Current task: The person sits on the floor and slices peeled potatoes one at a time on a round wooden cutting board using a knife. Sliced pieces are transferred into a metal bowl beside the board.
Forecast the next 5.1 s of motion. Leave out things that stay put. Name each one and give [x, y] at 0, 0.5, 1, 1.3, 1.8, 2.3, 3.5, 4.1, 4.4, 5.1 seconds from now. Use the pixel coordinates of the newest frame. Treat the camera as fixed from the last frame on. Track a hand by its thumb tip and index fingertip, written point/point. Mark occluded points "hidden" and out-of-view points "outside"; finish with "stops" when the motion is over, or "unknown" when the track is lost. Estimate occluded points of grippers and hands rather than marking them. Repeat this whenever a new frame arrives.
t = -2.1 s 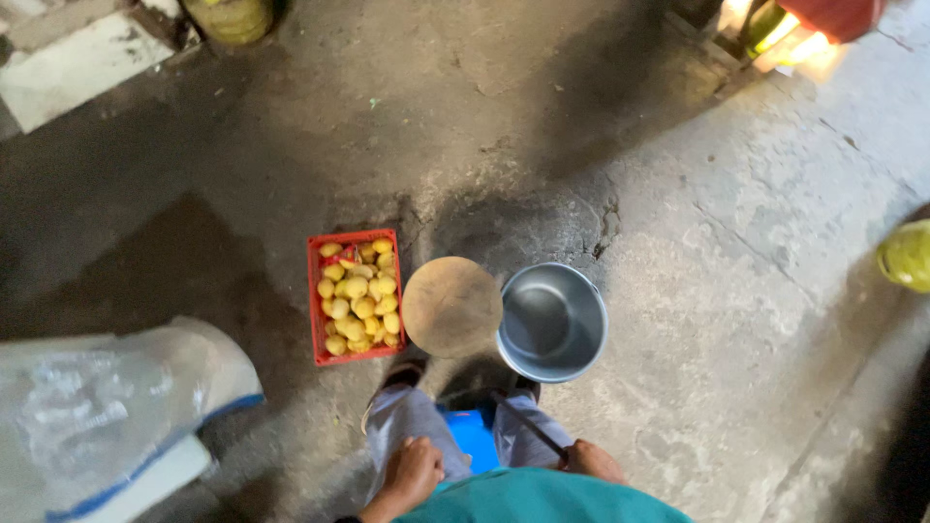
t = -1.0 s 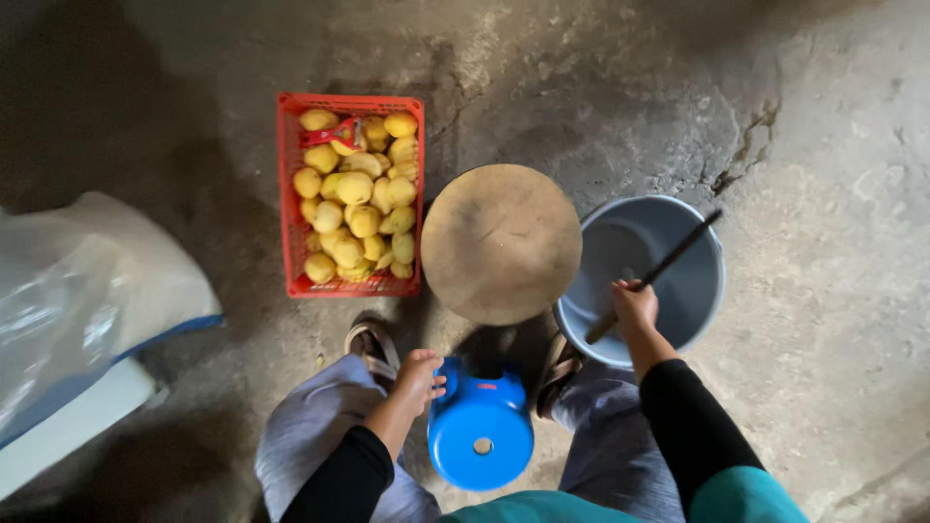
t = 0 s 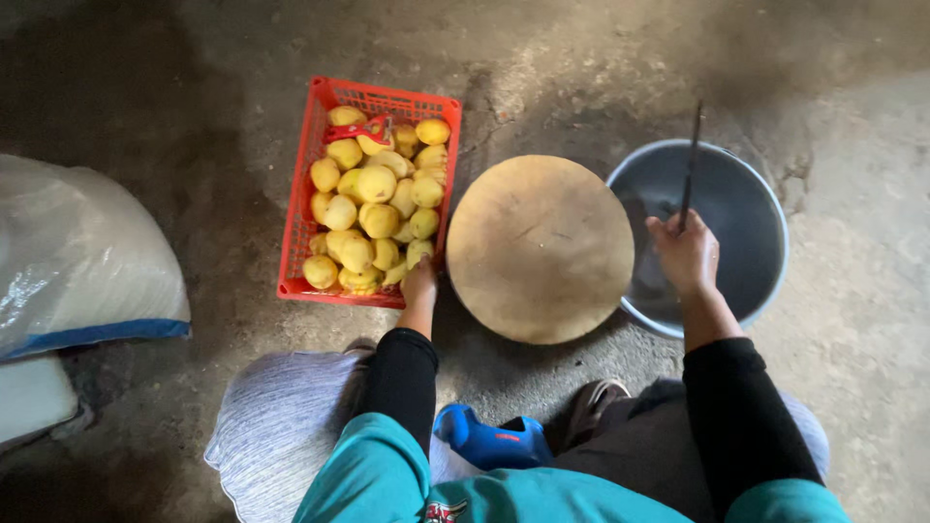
long kitchen knife: [689, 186] [573, 302] [610, 279] [666, 270] [624, 222] [621, 212] [581, 282] [579, 281] [567, 273] [573, 276]
red plastic crate of potatoes: [371, 195] [353, 229] [372, 206] stops
peeled yellow potato: hidden hidden hidden hidden [429, 209] [544, 247] [551, 247] [551, 245] [551, 240] [555, 238]
left hand: [426, 251]/[429, 266] [400, 255]/[405, 261] [403, 210]/[398, 201] [427, 215]/[421, 190] [428, 224]/[434, 202] [546, 262]/[540, 219] [534, 249]/[547, 233] [533, 248]/[546, 229] [541, 249]/[545, 234] [530, 246]/[537, 231]
right hand: [652, 222]/[673, 236] [573, 345]/[577, 326] [616, 324]/[632, 298] [658, 289]/[681, 271] [614, 242]/[605, 237] [637, 247]/[642, 244] [607, 333]/[608, 319] [602, 330]/[607, 325] [586, 314]/[589, 302] [594, 321]/[598, 314]

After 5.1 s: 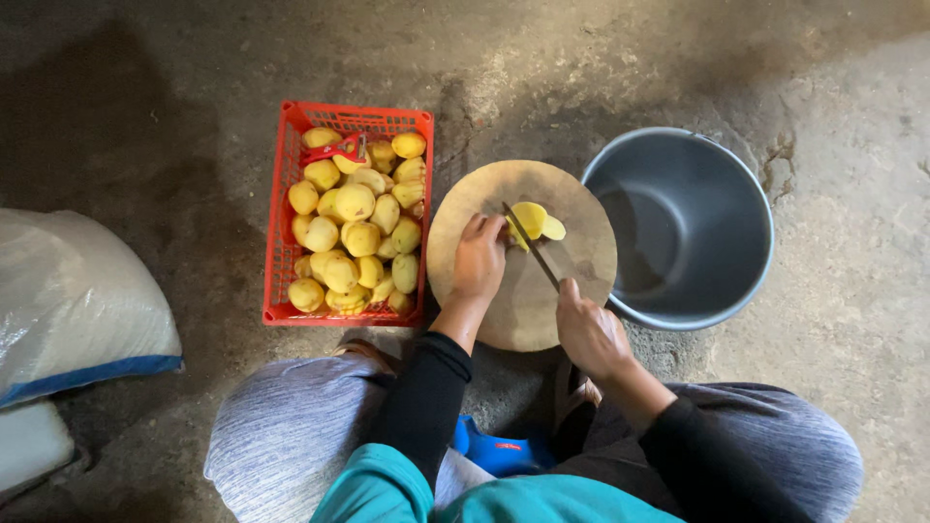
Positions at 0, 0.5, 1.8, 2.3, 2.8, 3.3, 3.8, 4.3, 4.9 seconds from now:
long kitchen knife: [542, 261] [535, 276] [668, 228] [613, 241] [573, 259] [542, 264] [542, 264] [541, 262] [536, 254]
grey metal bowl: [676, 228] [676, 228] [676, 228] [663, 214] [662, 199] stops
peeled yellow potato: [520, 225] [522, 226] [653, 219] stops
peeled yellow potato: hidden hidden [363, 215] [516, 255] [521, 239] [523, 236] stops
left hand: [498, 236]/[503, 221] [508, 232]/[501, 222] [386, 219]/[350, 207] [521, 274]/[520, 233] [509, 248]/[517, 228] [511, 246]/[517, 226] [504, 240]/[514, 222] [502, 236]/[508, 221] [495, 233]/[500, 218]
right hand: [565, 303]/[570, 297] [553, 308]/[554, 294] [657, 245]/[671, 248] [614, 250]/[615, 233] [589, 303]/[595, 290] [567, 310]/[568, 296] [564, 311]/[569, 303] [565, 307]/[568, 298] [557, 298]/[562, 292]

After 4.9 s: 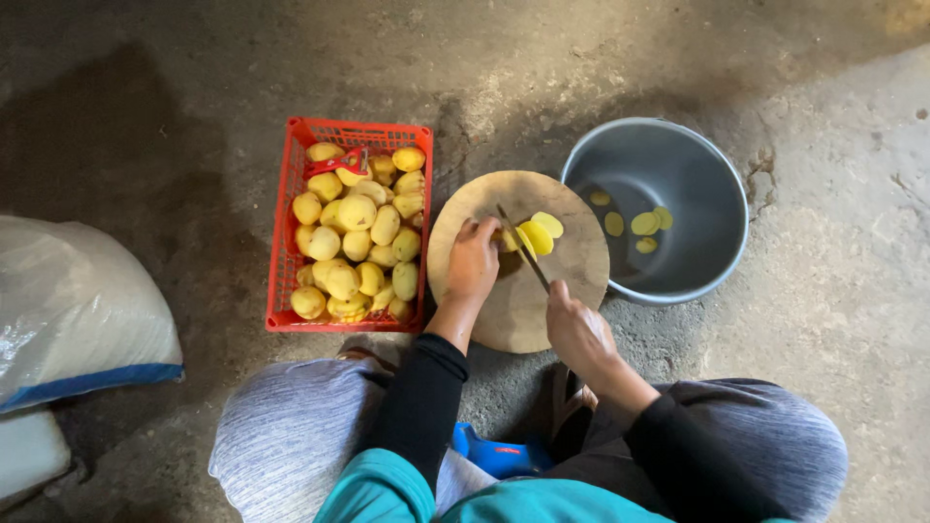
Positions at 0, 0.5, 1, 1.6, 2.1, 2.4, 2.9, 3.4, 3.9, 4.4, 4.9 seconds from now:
long kitchen knife: [533, 263] [529, 279] [530, 268] [525, 269] [540, 281] [647, 267] [647, 242] [592, 247] [575, 254] [550, 272] [544, 270]
peeled yellow potato: [517, 238] [518, 241] [517, 242] [518, 242] [519, 238] [534, 233] [643, 219] stops
peeled yellow potato: hidden hidden hidden hidden hidden hidden hidden [342, 226] [518, 228] [517, 246] [519, 244]
left hand: [494, 243]/[498, 229] [496, 238]/[496, 227] [483, 240]/[490, 220] [482, 237]/[487, 222] [495, 244]/[487, 217] [535, 260]/[515, 206] [497, 169]/[500, 149] [358, 219]/[355, 209] [532, 242]/[510, 195] [506, 243]/[517, 227] [519, 251]/[519, 230]
right hand: [554, 305]/[559, 299] [539, 308]/[546, 298] [550, 314]/[556, 303] [540, 310]/[548, 296] [562, 312]/[562, 305] [645, 293]/[655, 295] [640, 270]/[654, 271] [593, 265]/[609, 263] [582, 290]/[588, 283] [576, 315]/[576, 305] [563, 306]/[566, 300]

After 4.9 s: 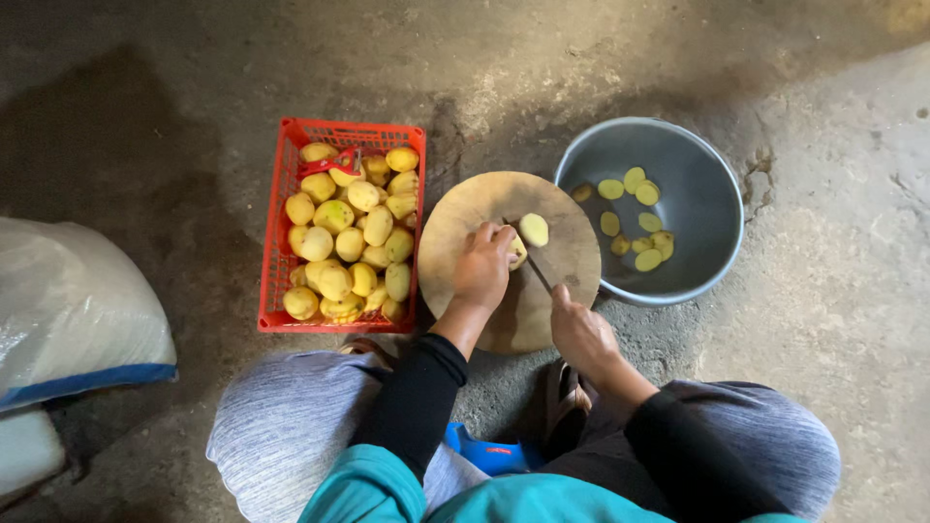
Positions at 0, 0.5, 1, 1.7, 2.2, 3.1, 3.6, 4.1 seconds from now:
long kitchen knife: [539, 273] [534, 275] [532, 281] [532, 281] [534, 284] [524, 287] [519, 284] [617, 244]
peeled yellow potato: [514, 248] [516, 242] [518, 241] [519, 240] [523, 239] [527, 236] [530, 235] [642, 207]
left hand: [514, 255]/[515, 235] [513, 252]/[512, 232] [510, 253]/[506, 232] [505, 249]/[504, 241] [508, 249]/[506, 239] [498, 244]/[496, 236] [396, 218]/[396, 210] [401, 264]/[389, 263]
right hand: [558, 309]/[561, 303] [554, 308]/[557, 298] [550, 315]/[553, 303] [547, 312]/[552, 303] [546, 321]/[553, 310] [540, 323]/[546, 311] [538, 320]/[544, 312] [609, 262]/[621, 262]

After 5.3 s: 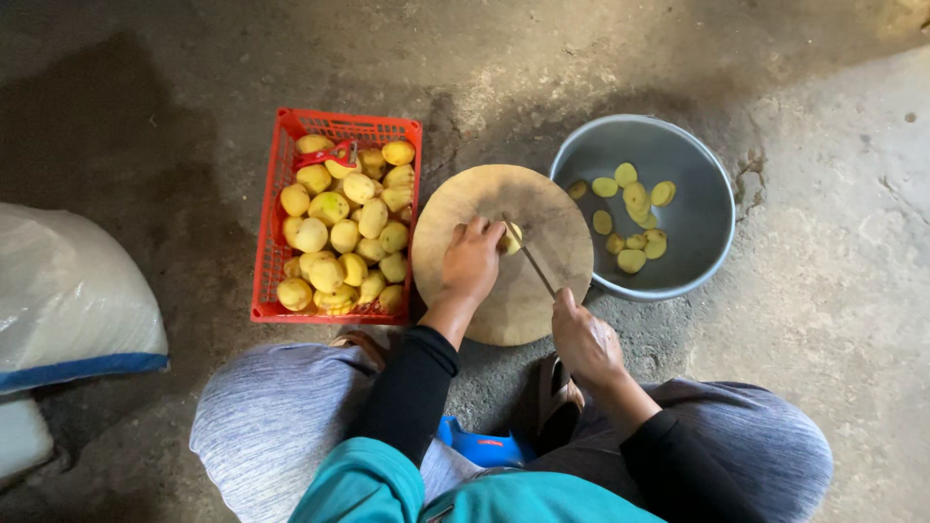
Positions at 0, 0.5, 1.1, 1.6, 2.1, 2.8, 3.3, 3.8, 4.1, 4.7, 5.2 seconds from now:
long kitchen knife: [538, 269] [532, 264] [530, 266] [527, 272] [522, 278] [518, 274] [517, 273] [579, 269] [645, 259] [617, 256] [555, 254]
peeled yellow potato: [507, 237] [506, 239] [509, 234] [509, 236] [508, 239] [507, 240] [508, 239] [510, 238] [546, 231] [623, 212] [623, 212]
left hand: [495, 246]/[503, 231] [502, 241]/[503, 230] [497, 240]/[497, 236] [491, 249]/[493, 234] [488, 244]/[489, 234] [480, 241]/[479, 236] [487, 242]/[471, 239] [508, 262]/[485, 213] [548, 257]/[534, 212] [398, 201]/[384, 184] [399, 247]/[395, 231]
right hand: [557, 312]/[564, 306] [553, 302]/[556, 293] [551, 313]/[557, 306] [548, 310]/[552, 306] [540, 312]/[545, 307] [539, 317]/[544, 307] [538, 317]/[545, 308] [592, 310]/[594, 306] [638, 285]/[648, 288] [612, 284]/[619, 286] [554, 273]/[567, 274]

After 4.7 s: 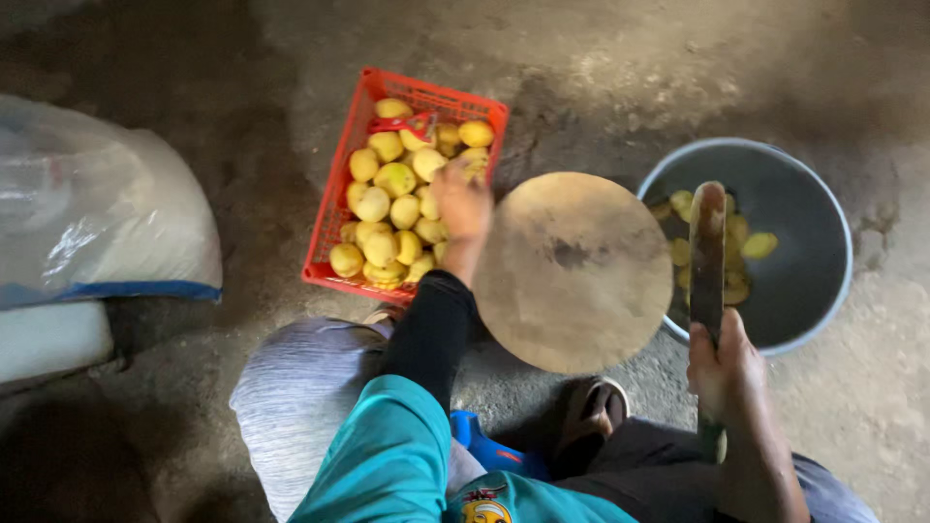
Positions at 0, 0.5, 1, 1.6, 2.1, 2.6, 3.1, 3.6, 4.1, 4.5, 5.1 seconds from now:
long kitchen knife: [706, 298] [633, 277] [642, 282] [622, 304] [627, 306] [616, 296] [623, 292] [619, 290] [614, 291] [600, 299] [597, 300]
peeled yellow potato: hidden [443, 193] [450, 175] [577, 261] [592, 255] [597, 250] [602, 254] stops
oblong peeled potato: [429, 164] [429, 164] [425, 157] [563, 219] [550, 220] stops
left hand: [475, 179]/[465, 158] [460, 223]/[460, 204] [475, 187]/[440, 153] [590, 287]/[572, 237] [576, 262]/[592, 229] [580, 254]/[601, 236] [587, 263]/[603, 244] [581, 256]/[601, 239] [589, 264]/[594, 246] [587, 260]/[590, 243] [581, 255]/[580, 241]
right hand: [693, 327]/[700, 330] [628, 298]/[641, 301] [636, 301]/[652, 289] [628, 351]/[636, 343] [629, 354]/[639, 348] [627, 353]/[633, 345] [630, 347]/[638, 342] [625, 341]/[633, 336] [624, 341]/[632, 337] [606, 334]/[616, 330] [602, 339]/[611, 333]

